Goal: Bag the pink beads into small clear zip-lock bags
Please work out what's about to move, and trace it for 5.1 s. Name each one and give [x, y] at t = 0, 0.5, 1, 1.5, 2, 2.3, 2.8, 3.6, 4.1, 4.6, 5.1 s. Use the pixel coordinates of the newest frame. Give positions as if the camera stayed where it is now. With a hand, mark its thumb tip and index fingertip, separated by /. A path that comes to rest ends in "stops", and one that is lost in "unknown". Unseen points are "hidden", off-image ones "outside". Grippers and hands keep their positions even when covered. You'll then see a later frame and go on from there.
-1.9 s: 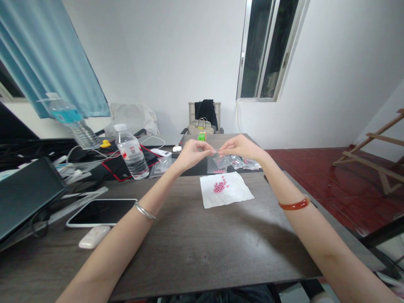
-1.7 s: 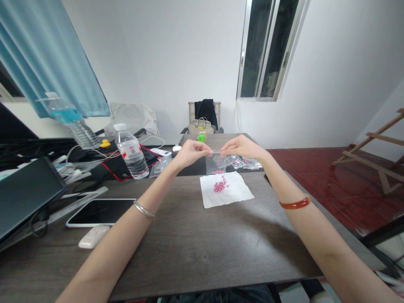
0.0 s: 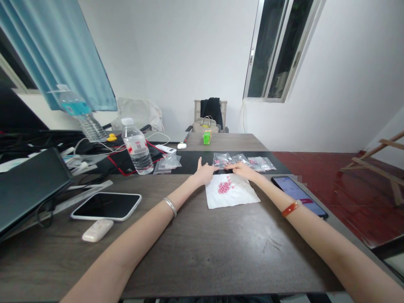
small clear zip-lock bag: [170, 162] [170, 162] [170, 162] [181, 164] [183, 163] [195, 147] [221, 148] [222, 146] [224, 146] stops
left hand: [208, 175]/[219, 170] [202, 163]/[208, 161] [183, 168]/[182, 168] [182, 168]/[184, 164] [185, 165]/[186, 162] [201, 149]/[199, 153] [219, 143]/[218, 150] [219, 153]/[218, 158] [221, 148]/[219, 156] [216, 145]/[214, 149] [230, 160]/[229, 139]
right hand: [234, 171]/[223, 170] [233, 170]/[227, 172] [234, 171]/[229, 172] [234, 166]/[229, 169] [232, 157]/[226, 160] [217, 154]/[215, 162] [223, 146]/[221, 153] [220, 151]/[218, 158] [223, 149]/[221, 156] [226, 148]/[229, 157] [230, 149]/[228, 156]

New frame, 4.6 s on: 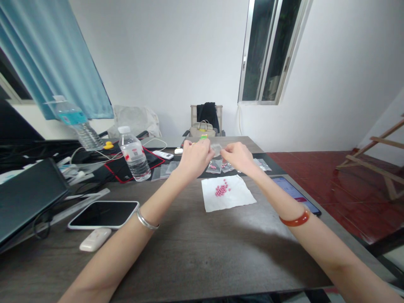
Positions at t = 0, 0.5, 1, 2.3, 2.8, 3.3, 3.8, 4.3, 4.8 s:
small clear zip-lock bag: [215, 151] [216, 152] [214, 152] [210, 163] [212, 163] [209, 154] [211, 154] [213, 165] [214, 167]
left hand: [211, 150]/[209, 153] [225, 163]/[223, 143] [224, 162]/[219, 146] [221, 163]/[213, 154] [221, 160]/[214, 153] [220, 161]/[212, 147] [220, 156]/[213, 147] [223, 162]/[216, 154] [222, 160]/[220, 156]
right hand: [221, 151]/[224, 160] [224, 153]/[223, 159] [222, 149]/[224, 157] [224, 153]/[222, 150] [223, 148]/[223, 146] [228, 183]/[223, 184] [229, 182]/[223, 182] [225, 150]/[224, 149] [223, 157]/[217, 160]

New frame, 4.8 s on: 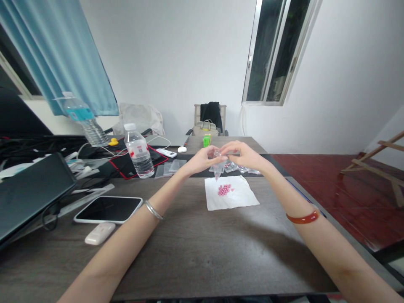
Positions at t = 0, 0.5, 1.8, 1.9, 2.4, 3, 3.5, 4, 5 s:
left hand: [227, 160]/[224, 156] [228, 169]/[226, 158] [223, 154]/[221, 149] [221, 153]/[219, 148] [221, 159]/[220, 151] [223, 164]/[223, 156] [219, 164]/[219, 155] [221, 164]/[221, 156] [219, 169]/[220, 158]
right hand: [227, 157]/[221, 159] [226, 156]/[225, 160] [235, 190]/[236, 189] [233, 191]/[233, 190] [234, 187]/[231, 190] [224, 153]/[223, 154] [232, 183]/[227, 181] [231, 183]/[230, 183] [229, 175]/[227, 174]

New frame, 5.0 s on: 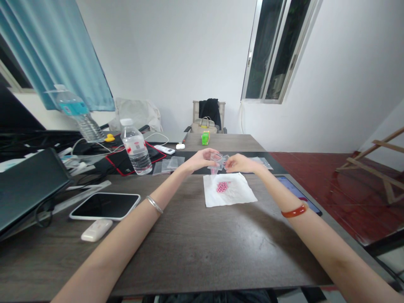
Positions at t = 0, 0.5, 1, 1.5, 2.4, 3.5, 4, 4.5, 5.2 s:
right hand: [227, 172]/[225, 171] [231, 182]/[225, 183] [220, 154]/[220, 153] [226, 157]/[225, 157] [226, 184]/[222, 185] [220, 157]/[219, 157] [226, 152]/[224, 153] [227, 159]/[219, 154] [228, 164]/[225, 165]

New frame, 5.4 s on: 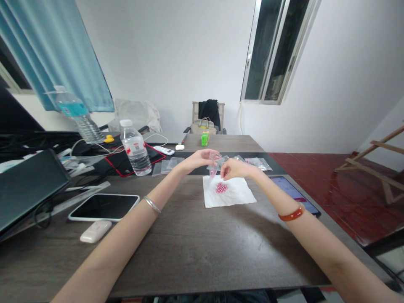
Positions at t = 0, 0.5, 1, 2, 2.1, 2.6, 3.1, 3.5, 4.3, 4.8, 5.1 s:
small clear zip-lock bag: [214, 166] [213, 165] [207, 162] [214, 168] [214, 167] [214, 168] [215, 168] [215, 167] [222, 162] [225, 160] [225, 156]
left hand: [217, 166]/[221, 155] [215, 166]/[221, 154] [205, 156]/[214, 148] [213, 165]/[220, 159] [213, 165]/[220, 159] [213, 166]/[220, 160] [213, 166]/[222, 157] [211, 165]/[223, 156] [223, 157]/[222, 158] [221, 151]/[218, 153] [221, 149]/[217, 150]
right hand: [226, 180]/[223, 180] [230, 187]/[224, 188] [230, 181]/[227, 181] [218, 154]/[218, 153] [218, 154]/[218, 153] [217, 155]/[216, 154] [217, 154]/[215, 155] [222, 159]/[219, 161] [226, 155]/[227, 158] [230, 152]/[229, 150] [231, 146]/[232, 149]

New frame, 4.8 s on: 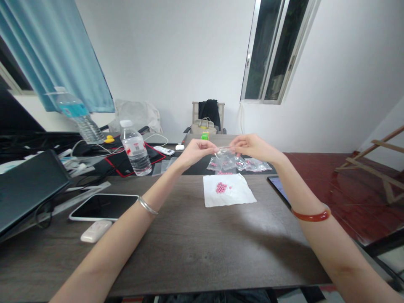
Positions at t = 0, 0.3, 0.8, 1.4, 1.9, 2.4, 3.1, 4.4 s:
small clear zip-lock bag: [224, 160] [225, 156] [223, 156] [222, 156] [222, 158] [225, 152] [228, 148] [219, 162]
left hand: [220, 151]/[217, 153] [220, 149]/[216, 150] [218, 147]/[214, 150] [222, 144]/[220, 147] [223, 148]/[222, 152] [224, 149]/[224, 148] [224, 161]/[226, 161] [222, 151]/[219, 153]
right hand: [229, 152]/[229, 150] [230, 146]/[231, 149] [228, 149]/[229, 152] [225, 147]/[225, 150] [222, 148]/[224, 153] [227, 143]/[229, 147] [233, 138]/[230, 139] [219, 153]/[218, 155]

